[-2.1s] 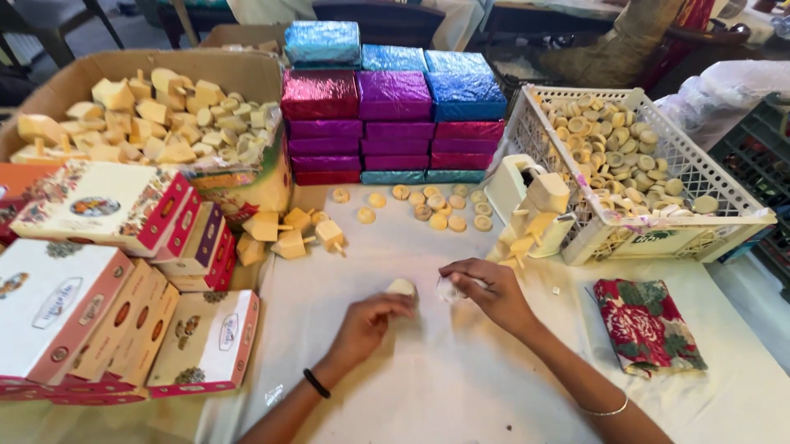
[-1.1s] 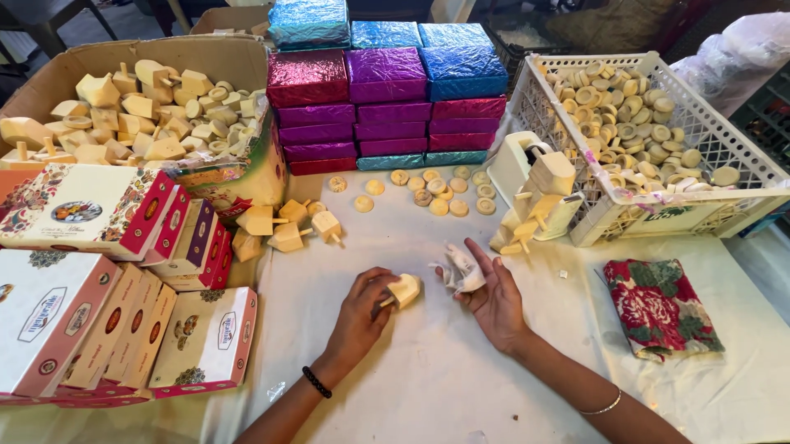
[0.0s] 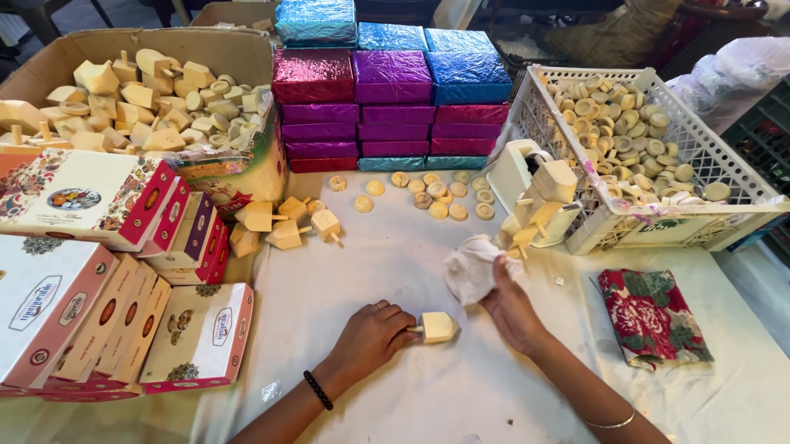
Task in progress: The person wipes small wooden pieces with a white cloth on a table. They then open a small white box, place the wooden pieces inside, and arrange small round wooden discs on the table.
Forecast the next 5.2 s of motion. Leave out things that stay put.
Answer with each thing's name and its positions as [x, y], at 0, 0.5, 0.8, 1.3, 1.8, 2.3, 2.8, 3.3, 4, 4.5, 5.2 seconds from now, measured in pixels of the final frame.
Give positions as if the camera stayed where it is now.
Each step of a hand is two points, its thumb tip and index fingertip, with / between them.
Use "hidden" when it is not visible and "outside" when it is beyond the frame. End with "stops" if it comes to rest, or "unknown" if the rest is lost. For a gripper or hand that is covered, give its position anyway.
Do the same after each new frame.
white cloth: [473, 269] [423, 333] [428, 328] [442, 311] [421, 324] [426, 314] [422, 317] [419, 313] [426, 310] [413, 321] [426, 298]
wooden spinning top: [437, 327] [431, 324] [427, 322] [421, 320] hidden hidden hidden hidden hidden hidden [420, 316]
left hand: [415, 338]/[409, 329] [399, 334]/[398, 327] [399, 328]/[399, 330] [404, 323]/[401, 321] [399, 322]/[392, 325] [403, 329]/[399, 324] [401, 330]/[400, 321] [400, 329]/[397, 323] [406, 325]/[400, 323] [393, 336]/[395, 321] [412, 321]/[400, 319]
right hand: [510, 260]/[479, 256] [427, 357]/[410, 317] [440, 349]/[419, 326] [455, 318]/[443, 300] [435, 338]/[419, 318] [442, 321]/[426, 300] [439, 329]/[427, 309] [434, 327]/[423, 310] [444, 313]/[434, 297] [431, 351]/[418, 323] [436, 319]/[430, 290]

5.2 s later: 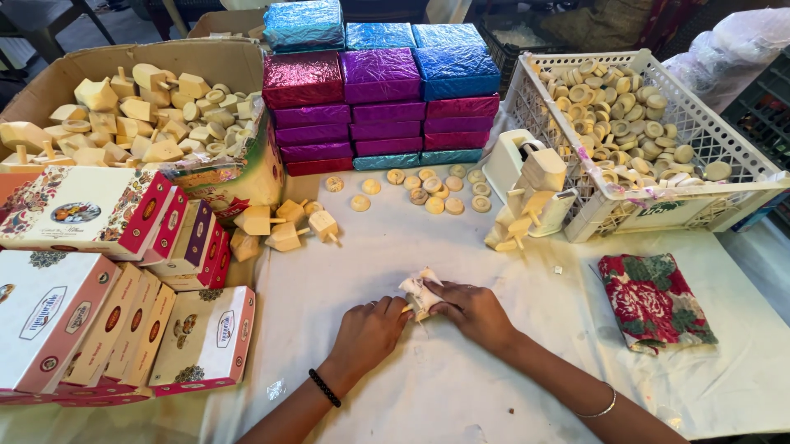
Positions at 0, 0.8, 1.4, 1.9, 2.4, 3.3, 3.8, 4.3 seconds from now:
white cloth: [422, 291] [414, 312] [430, 298] [432, 296] [430, 293] [422, 324] [415, 309] [413, 321]
left hand: [409, 314]/[397, 313] [402, 323]/[396, 320] [409, 317]/[396, 322] [408, 315]/[395, 320] [408, 316]/[395, 320] [402, 331]/[399, 323] stops
right hand: [433, 312]/[427, 283] [424, 335]/[414, 305] [440, 302]/[435, 284] [441, 303]/[433, 285] [443, 299]/[444, 292] [432, 321]/[414, 289] [434, 332]/[408, 314] [423, 338]/[407, 301]

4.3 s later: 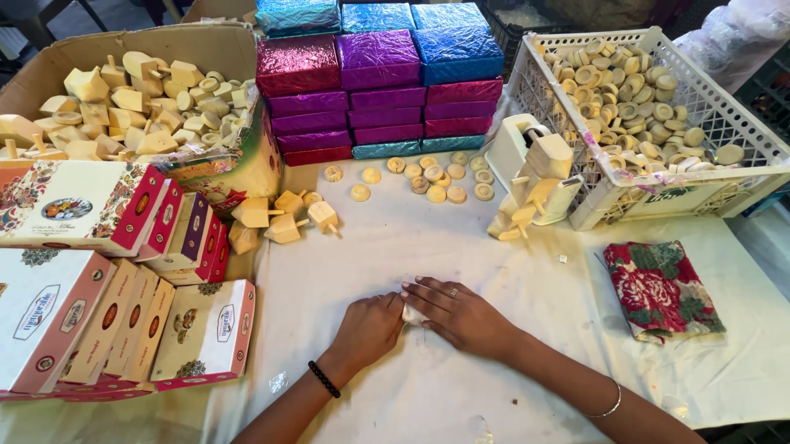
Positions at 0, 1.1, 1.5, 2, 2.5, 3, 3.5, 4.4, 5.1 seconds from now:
white cloth: [412, 312] [414, 309] [425, 298] [411, 315] [404, 309] [429, 282] [450, 291] [441, 300] [440, 303]
wooden spinning top: hidden hidden [420, 308] [420, 306] [421, 304] [422, 303] [432, 294] [419, 298] [395, 286]
left hand: [398, 318]/[396, 310] [402, 319]/[395, 314] [407, 312]/[400, 309] [398, 323]/[397, 311] [400, 317]/[394, 316] [408, 310]/[393, 324] [433, 336]/[426, 309] [423, 317]/[403, 289] [387, 304]/[392, 285]
right hand: [423, 329]/[406, 293] [433, 323]/[404, 297] [452, 304]/[424, 288] [432, 325]/[402, 305] [422, 328]/[398, 303] [442, 300]/[432, 273] [436, 307]/[429, 281] [435, 299]/[422, 289] [438, 304]/[426, 289]

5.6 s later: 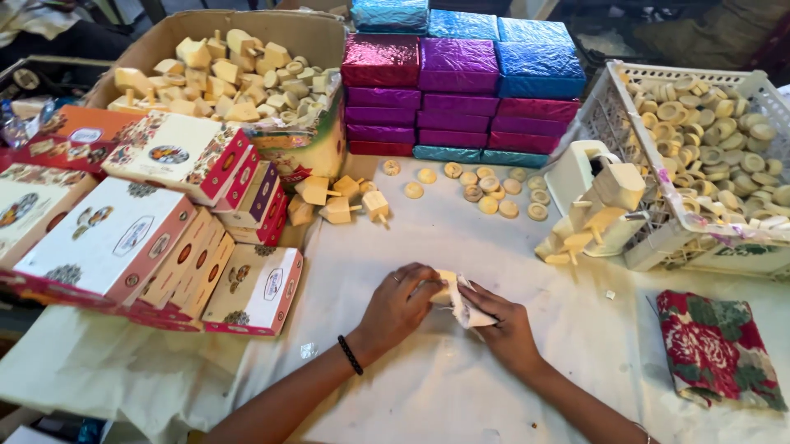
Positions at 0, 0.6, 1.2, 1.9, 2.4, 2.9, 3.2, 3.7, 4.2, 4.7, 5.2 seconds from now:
white cloth: [470, 308] [458, 313] [466, 317] [468, 317] [465, 316] [452, 326] [459, 322] [457, 325] [476, 300] [465, 302] [446, 309]
wooden spinning top: [444, 287] [600, 164] [629, 159] [641, 160] stops
wooden spinning top: [314, 190] [314, 190] [314, 190] [314, 190] [314, 190] [314, 190] [314, 190] [367, 231] [438, 286] [439, 307] [430, 309]
left hand: [426, 300]/[442, 284] [601, 182]/[597, 138] [639, 175]/[624, 139] [655, 173]/[642, 124] unknown
right hand: [472, 327]/[462, 286] [469, 328]/[452, 294] [467, 332]/[454, 302] [465, 331]/[451, 303] [465, 336]/[452, 306] [464, 338]/[448, 310] [471, 339]/[451, 309] [462, 339]/[448, 312] [483, 320]/[463, 285] [473, 326]/[459, 279] [461, 322]/[444, 291]

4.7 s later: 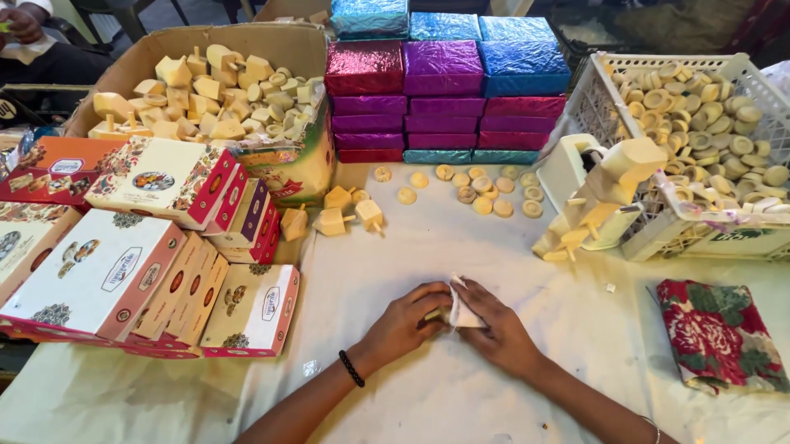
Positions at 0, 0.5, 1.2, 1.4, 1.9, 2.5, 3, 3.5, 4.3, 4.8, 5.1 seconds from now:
white cloth: [463, 308] [444, 317] [456, 299] [448, 308] [449, 307] [454, 303] [459, 310] [459, 306] stops
wooden spinning top: [437, 316] [428, 317] [440, 307] [435, 310] [439, 310] [443, 313] [448, 309] [450, 308] stops
left hand: [444, 330]/[449, 305] [431, 330]/[432, 301] [442, 321]/[433, 308] [435, 318]/[432, 307] [436, 317]/[430, 309] [440, 323]/[432, 313] [441, 320]/[433, 312] [443, 321]/[431, 314] [444, 324]/[437, 315] [449, 320]/[446, 294] [443, 312]/[449, 304]
right hand: [472, 332]/[456, 285] [460, 330]/[441, 299] [468, 315]/[460, 286] [459, 328]/[452, 288] [470, 323]/[450, 299] [465, 324]/[448, 297] [478, 325]/[456, 309] [466, 322]/[455, 295] [465, 324]/[457, 304] stops

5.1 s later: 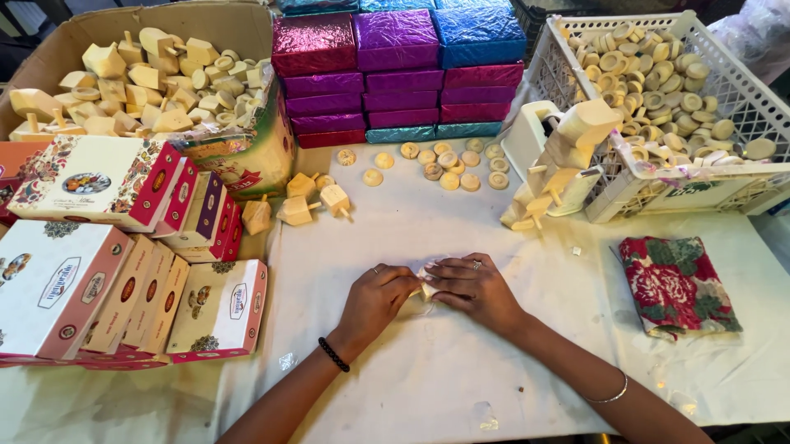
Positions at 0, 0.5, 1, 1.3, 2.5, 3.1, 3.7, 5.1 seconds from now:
white cloth: [427, 279] [427, 281] [427, 282] [428, 283] [432, 281] [460, 290] [447, 268] hidden
wooden spinning top: [423, 290] [423, 289] [422, 290] [423, 292] [424, 289] [434, 290] [441, 275] [439, 275]
left hand: [413, 290]/[418, 281] [413, 307]/[415, 299] [413, 305]/[418, 300] [413, 312]/[419, 305] [184, 405]/[187, 383] [440, 280]/[440, 266] [436, 278]/[438, 266] [444, 288]/[437, 259]
right hand: [436, 301]/[429, 279] [437, 300]/[429, 280] [437, 300]/[431, 282] [438, 301]/[432, 282] [441, 296]/[434, 280] [456, 271]/[457, 267] [448, 287]/[455, 271] [444, 298]/[426, 278]

